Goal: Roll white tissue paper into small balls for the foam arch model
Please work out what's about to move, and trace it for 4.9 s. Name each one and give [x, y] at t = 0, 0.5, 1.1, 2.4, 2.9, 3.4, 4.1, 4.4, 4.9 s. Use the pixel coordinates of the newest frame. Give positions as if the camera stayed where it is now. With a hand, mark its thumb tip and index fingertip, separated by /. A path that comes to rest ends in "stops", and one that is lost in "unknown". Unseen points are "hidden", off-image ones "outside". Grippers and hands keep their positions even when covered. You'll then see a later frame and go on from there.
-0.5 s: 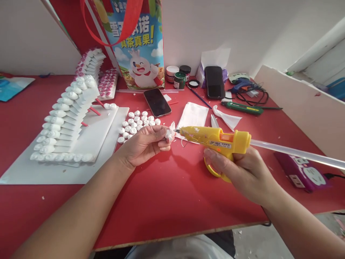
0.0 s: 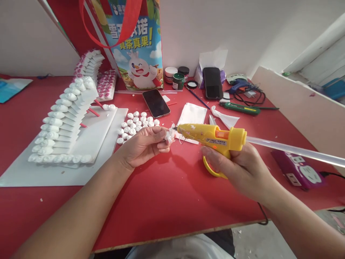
yellow hot glue gun: [217, 139] [220, 140] [235, 139] [221, 138] [268, 124] [255, 123] stops
left hand: [171, 131]/[168, 140] [170, 130]/[166, 139] [172, 127]/[169, 134] [179, 131]/[174, 137] [180, 132]/[177, 139] [177, 131]/[176, 136] [176, 132]/[175, 135] [177, 132]/[175, 134] [178, 134]/[176, 135]
right hand: [202, 148]/[220, 167] [203, 152]/[222, 170] [211, 151]/[229, 171] [208, 145]/[231, 164] [251, 123]/[252, 134] [240, 132]/[250, 137] [182, 119]/[180, 123] [181, 128]/[180, 125] [182, 130]/[181, 134]

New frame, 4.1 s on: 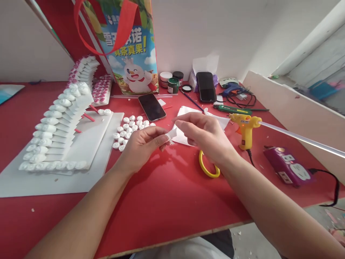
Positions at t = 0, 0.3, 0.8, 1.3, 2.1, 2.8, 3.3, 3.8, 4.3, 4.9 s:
small rolled white tissue ball: [171, 135] [171, 135] [171, 136] [170, 137] [168, 137] [165, 137] [165, 137] [165, 136] [163, 136] [167, 138]
left hand: [171, 134]/[171, 138] [172, 135]/[171, 136] [173, 137]/[172, 138] [173, 136]/[171, 138] [170, 134]/[166, 139] [170, 137]/[163, 141] [171, 137]/[162, 141] [170, 134]/[163, 140] [166, 129]/[164, 142] [173, 133]/[167, 142]
right hand: [176, 122]/[175, 126] [176, 131]/[175, 128] [177, 133]/[176, 136] [174, 134]/[173, 140] [177, 136]/[171, 143] [177, 141]/[167, 141] [173, 145]/[167, 142] [171, 146]/[163, 142] [179, 139]/[165, 131] [173, 145]/[169, 146]

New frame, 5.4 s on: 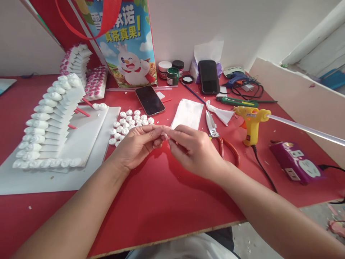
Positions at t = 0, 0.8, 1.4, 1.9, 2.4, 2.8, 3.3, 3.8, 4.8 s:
yellow hot glue gun: [253, 117] [253, 117] [253, 117] [253, 117] [253, 117] [253, 117] [279, 113] [198, 132] [201, 131]
small rolled white tissue ball: [164, 134] [169, 131] [164, 126] [179, 139] [179, 141] [170, 135] [161, 127] stops
left hand: [165, 129]/[167, 131] [171, 131]/[175, 126] [164, 123]/[165, 126] [180, 138]/[177, 134] [179, 139]/[178, 137] [170, 132]/[168, 130] [160, 126]/[158, 124] stops
right hand: [172, 141]/[161, 134] [163, 133]/[160, 131] [200, 154]/[223, 165] [186, 140]/[182, 141] [184, 141]/[183, 147] [249, 145]/[262, 149] [257, 124]/[256, 122] [190, 139]/[196, 151] [191, 138]/[201, 154]

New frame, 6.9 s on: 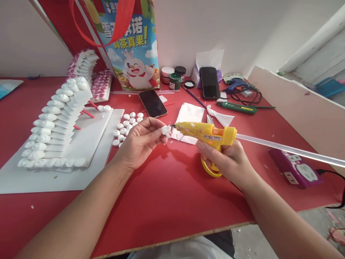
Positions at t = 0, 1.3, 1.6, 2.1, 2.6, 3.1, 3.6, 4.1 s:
yellow hot glue gun: [212, 135] [252, 121] stops
right hand: [196, 142]/[208, 157] [239, 122]/[246, 132] [240, 134]/[247, 135] [179, 128]/[169, 121] [175, 129]/[169, 125] [175, 133]/[165, 130] [177, 135]/[164, 133] [177, 138]/[165, 138]

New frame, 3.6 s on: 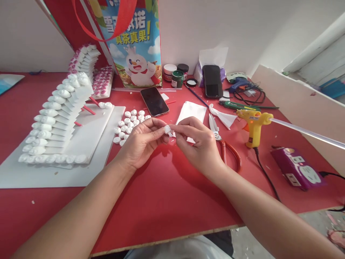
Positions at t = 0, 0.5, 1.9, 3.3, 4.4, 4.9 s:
small rolled white tissue ball: [168, 129] [169, 132] [168, 128] [171, 137] [172, 141] [175, 138]
left hand: [170, 128]/[166, 126] [171, 129]/[170, 126] [171, 126]/[170, 130] [173, 134]/[176, 137] [174, 137]/[177, 148] [175, 138]/[179, 137]
right hand: [179, 134]/[165, 131] [179, 136]/[166, 137] [184, 125]/[180, 127] [174, 133]/[174, 125] [186, 126]/[182, 133] [213, 152]/[220, 147]

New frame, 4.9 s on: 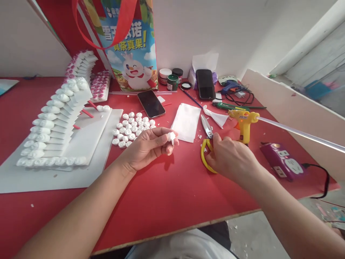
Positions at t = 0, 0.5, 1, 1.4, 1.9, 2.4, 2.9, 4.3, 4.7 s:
small rolled white tissue ball: [171, 137] [169, 134] [167, 138] [168, 140] [168, 140] [169, 136] [169, 134] [175, 141] [178, 143]
scissors with yellow and red handles: [211, 137] [222, 136] [194, 150] [193, 149] [193, 149] [209, 139] [208, 137] [193, 151] [197, 155]
left hand: [172, 137]/[175, 136] [169, 132]/[174, 131] [170, 135]/[171, 132] [170, 136]/[171, 133] [171, 136]/[170, 138] [170, 135]/[176, 132] [169, 135]/[169, 130] [175, 135]/[171, 132] [179, 138]/[176, 136]
right hand: [207, 150]/[214, 145] [211, 149]/[220, 134] [185, 168]/[195, 144] [184, 164]/[193, 145] [186, 160]/[193, 145] [210, 146]/[215, 142] [200, 147]/[210, 144] [181, 166]/[193, 149] [188, 164]/[195, 154]

